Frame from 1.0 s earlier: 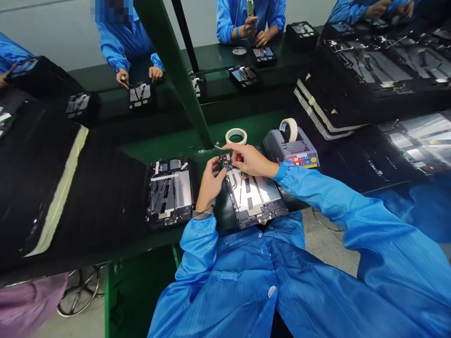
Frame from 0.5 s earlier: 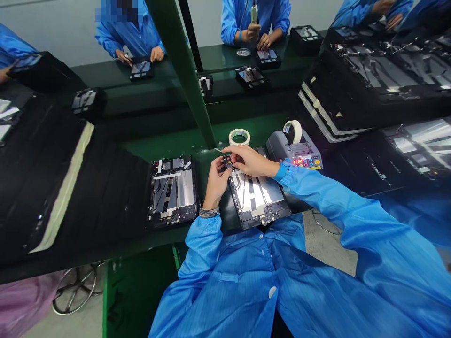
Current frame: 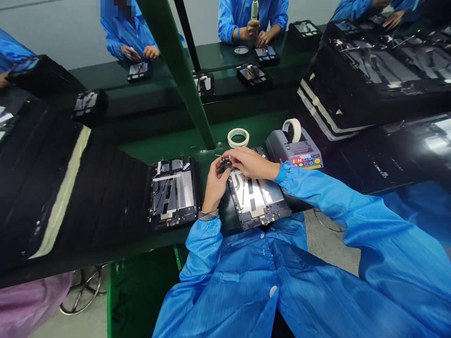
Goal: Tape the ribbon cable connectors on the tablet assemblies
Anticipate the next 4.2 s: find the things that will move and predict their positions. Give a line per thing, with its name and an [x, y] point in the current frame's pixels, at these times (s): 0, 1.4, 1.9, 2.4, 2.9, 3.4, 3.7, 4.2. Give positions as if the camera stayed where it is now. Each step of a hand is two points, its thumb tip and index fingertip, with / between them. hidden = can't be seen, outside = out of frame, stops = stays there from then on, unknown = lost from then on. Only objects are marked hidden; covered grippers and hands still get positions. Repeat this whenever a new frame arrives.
white tape strip: [218, 155] [219, 157] [219, 154] [223, 146] [230, 161] stops
left hand: [230, 169]/[224, 158] [230, 168]/[225, 159] [229, 167]/[224, 158] [229, 167]/[223, 159] [228, 168]/[223, 155] [228, 169]/[229, 161] [228, 169]/[231, 164] [228, 169]/[231, 165]
right hand: [234, 163]/[223, 160] [235, 162]/[225, 161] [236, 162]/[224, 158] [237, 161]/[227, 151] [241, 172]/[233, 167] [241, 167]/[233, 167] [241, 167]/[233, 167] [242, 175]/[231, 174]

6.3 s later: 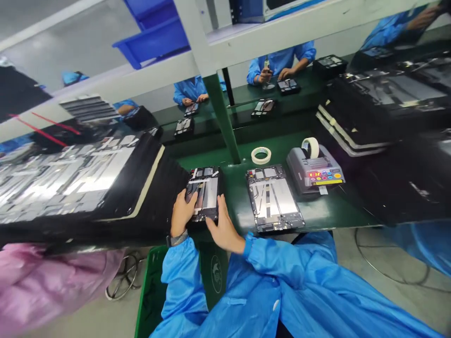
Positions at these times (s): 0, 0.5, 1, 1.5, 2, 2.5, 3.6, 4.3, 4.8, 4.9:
white tape strip: [323, 190] [324, 188] [338, 189] [345, 188] [342, 185] [285, 129] [269, 143] [264, 152] stops
white tape strip: hidden hidden hidden [321, 188] [321, 188] [290, 148] hidden hidden hidden hidden
left hand: [196, 194]/[189, 190] [252, 174]/[247, 168] [252, 168]/[252, 167] [281, 174]/[276, 163] [275, 173]/[274, 163] stops
right hand: [208, 225]/[214, 198] [330, 192]/[327, 197] [331, 192]/[333, 195] [329, 193]/[345, 196] [323, 190]/[338, 193] [287, 165]/[290, 139] [274, 171]/[273, 144] [281, 171]/[267, 158] stops

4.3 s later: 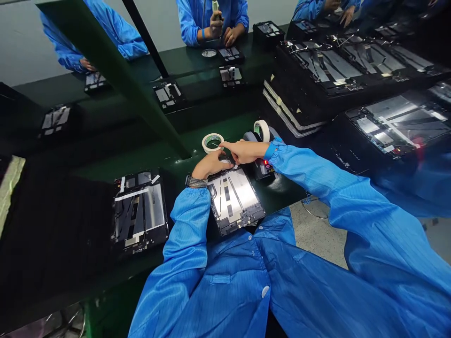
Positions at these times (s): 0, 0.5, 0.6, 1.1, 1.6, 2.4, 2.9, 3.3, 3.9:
white tape strip: [216, 144] [217, 140] [217, 139] [218, 136] [217, 151] [189, 161] [203, 168] [204, 173] [206, 174]
left hand: [232, 166]/[228, 157] [232, 166]/[228, 157] [232, 166]/[228, 157] [233, 166]/[227, 156] [220, 154]/[213, 148] [206, 177]/[200, 171] [207, 177]/[199, 169] [207, 178]/[203, 168] [206, 178]/[208, 172]
right hand: [238, 163]/[221, 149] [237, 164]/[221, 149] [237, 165]/[221, 149] [235, 164]/[223, 138] [229, 166]/[221, 151] [211, 172]/[195, 164] [209, 179]/[203, 168] [213, 182]/[208, 178] [215, 179]/[208, 177]

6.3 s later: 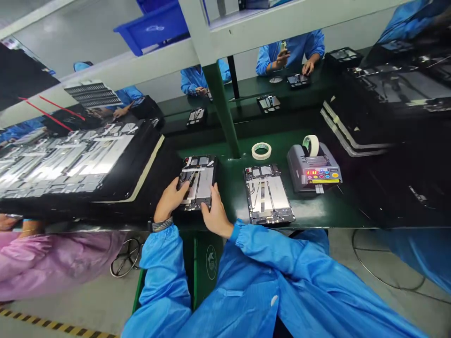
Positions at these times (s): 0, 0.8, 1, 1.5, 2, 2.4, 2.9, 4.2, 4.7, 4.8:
white tape strip: [319, 189] [319, 187] [339, 189] [347, 191] [284, 148] [281, 154] [286, 149] [254, 155] stops
white tape strip: hidden hidden [318, 188] [321, 193] [290, 174] [273, 163] [275, 163] hidden hidden hidden
left hand: [189, 181]/[187, 181] [267, 173]/[264, 164] [275, 172]/[271, 163] [277, 171]/[274, 162] unknown
right hand: [201, 204]/[210, 182] [325, 189]/[322, 194] [329, 192]/[334, 195] [323, 195]/[342, 197] [278, 168]/[283, 149] [270, 177]/[279, 158] [275, 171]/[283, 155] [270, 176]/[257, 160] [267, 178]/[256, 160] [267, 178]/[255, 160]

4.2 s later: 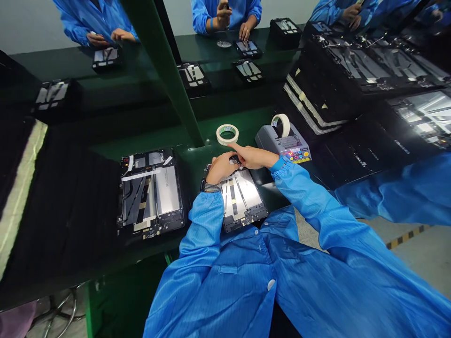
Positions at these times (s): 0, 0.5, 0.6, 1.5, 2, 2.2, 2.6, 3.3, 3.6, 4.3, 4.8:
open tablet assembly: [239, 195] [239, 195] [239, 195] [239, 195] [240, 190] [247, 191] stops
white tape strip: [223, 143] [223, 143] [223, 143] [253, 137] [260, 159] [233, 155] [211, 155] [215, 157] [225, 169] stops
left hand: [239, 165]/[240, 156] [239, 165]/[240, 157] [239, 165]/[240, 156] [240, 165]/[237, 153] [231, 196]/[217, 185] [229, 187]/[217, 178] [225, 179]/[218, 171] [224, 176]/[216, 168] [224, 177]/[217, 165] [224, 178]/[222, 169] [221, 174]/[214, 168]
right hand: [245, 164]/[227, 147] [242, 167]/[225, 148] [241, 167]/[225, 149] [243, 160]/[252, 139] [253, 185]/[259, 162] [245, 179]/[238, 158] [229, 171]/[215, 158] [231, 169]/[219, 160] [236, 181]/[230, 175] [235, 179]/[229, 175] [234, 175]/[225, 162]

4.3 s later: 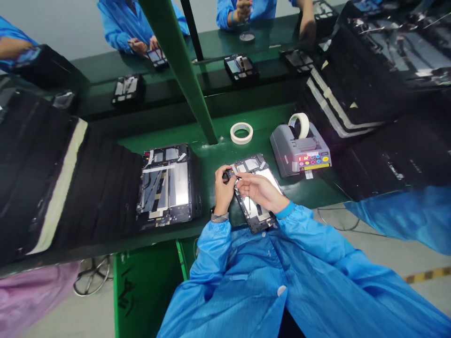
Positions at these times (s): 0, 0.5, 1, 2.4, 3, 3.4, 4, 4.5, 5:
white tape strip: [235, 170] [233, 169] [230, 164] [226, 164] [229, 163] [227, 162] [227, 159] [228, 160] [241, 175]
right hand: [243, 180]/[238, 175] [243, 175]/[235, 161] [242, 177]/[231, 163] [242, 174]/[229, 165] [242, 173]/[233, 166] [238, 171]/[230, 164] [240, 171]/[230, 163] [242, 170]/[231, 164] [246, 180]/[244, 170]

